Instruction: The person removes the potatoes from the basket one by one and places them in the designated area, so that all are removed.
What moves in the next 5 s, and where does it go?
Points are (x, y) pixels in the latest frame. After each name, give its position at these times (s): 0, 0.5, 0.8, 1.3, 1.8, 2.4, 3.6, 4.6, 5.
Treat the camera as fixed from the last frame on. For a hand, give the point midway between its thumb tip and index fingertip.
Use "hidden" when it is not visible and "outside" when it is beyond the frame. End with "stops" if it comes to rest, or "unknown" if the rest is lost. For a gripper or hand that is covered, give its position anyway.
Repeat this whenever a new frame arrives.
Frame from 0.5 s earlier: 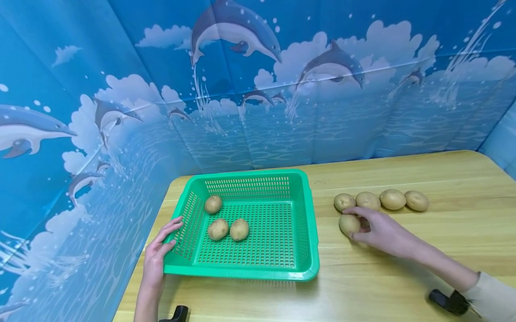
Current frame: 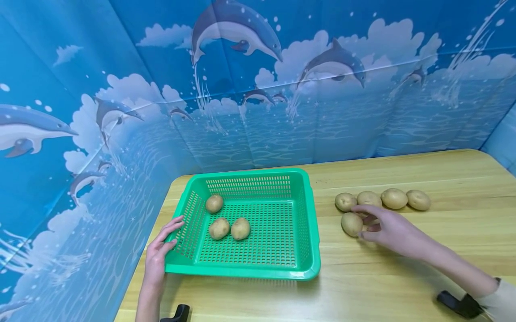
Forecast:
yellow-brown potato: (240, 229) (240, 229) (240, 229) (240, 229) (240, 229) (240, 229) (243, 234) (249, 238) (248, 234)
right hand: (362, 221) (351, 208) (333, 208) (300, 221) (272, 228) (253, 233) (251, 236) (257, 242) (256, 238)

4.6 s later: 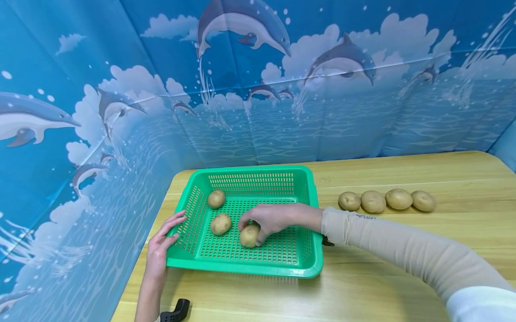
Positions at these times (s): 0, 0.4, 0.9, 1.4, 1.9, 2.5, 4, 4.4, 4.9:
yellow-brown potato: (251, 235) (250, 232) (248, 227) (257, 224) (267, 215) (285, 219) (353, 225) (371, 227) (384, 229)
right hand: (259, 240) (258, 236) (256, 231) (263, 229) (273, 218) (290, 223) (358, 227) (374, 229) (387, 228)

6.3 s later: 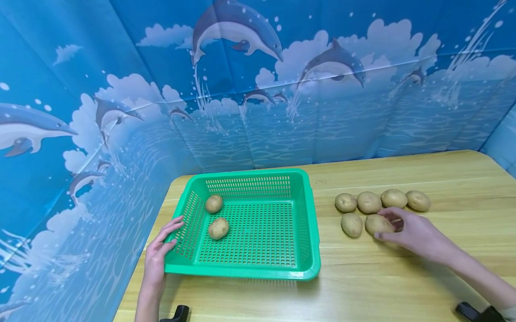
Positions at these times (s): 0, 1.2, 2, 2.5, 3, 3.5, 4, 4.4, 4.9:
right hand: (383, 224) (366, 213) (309, 205) (277, 194) (242, 186) (223, 197) (218, 199) (216, 202) (214, 208)

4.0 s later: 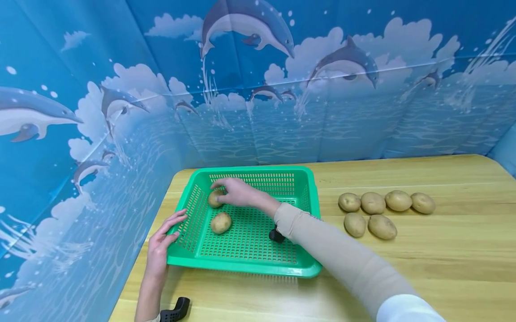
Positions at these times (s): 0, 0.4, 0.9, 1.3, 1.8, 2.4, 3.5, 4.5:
brown potato: (216, 199) (216, 199) (213, 203) (213, 203) (213, 205) (212, 203) (208, 190) (211, 173)
right hand: (221, 194) (219, 197) (217, 203) (216, 204) (217, 206) (217, 206) (212, 193) (215, 174)

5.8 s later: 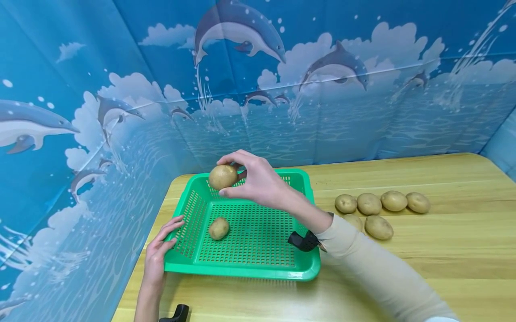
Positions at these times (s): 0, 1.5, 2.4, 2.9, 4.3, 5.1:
brown potato: (223, 177) (298, 200) (344, 211) (367, 218) (411, 226) (409, 226)
right hand: (227, 180) (302, 205) (347, 216) (372, 220) (413, 225) (410, 224)

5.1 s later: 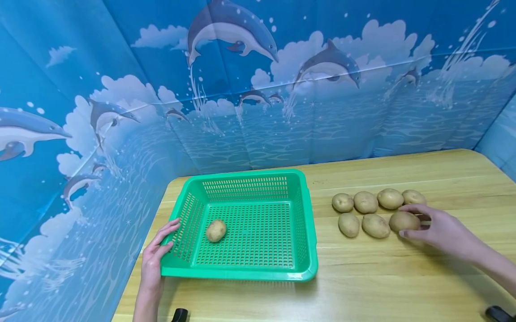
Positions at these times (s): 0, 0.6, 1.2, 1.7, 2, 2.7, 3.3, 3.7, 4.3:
right hand: (406, 221) (407, 223) (405, 222) (409, 217) (395, 215) (347, 212) (316, 211) (293, 212) (279, 209)

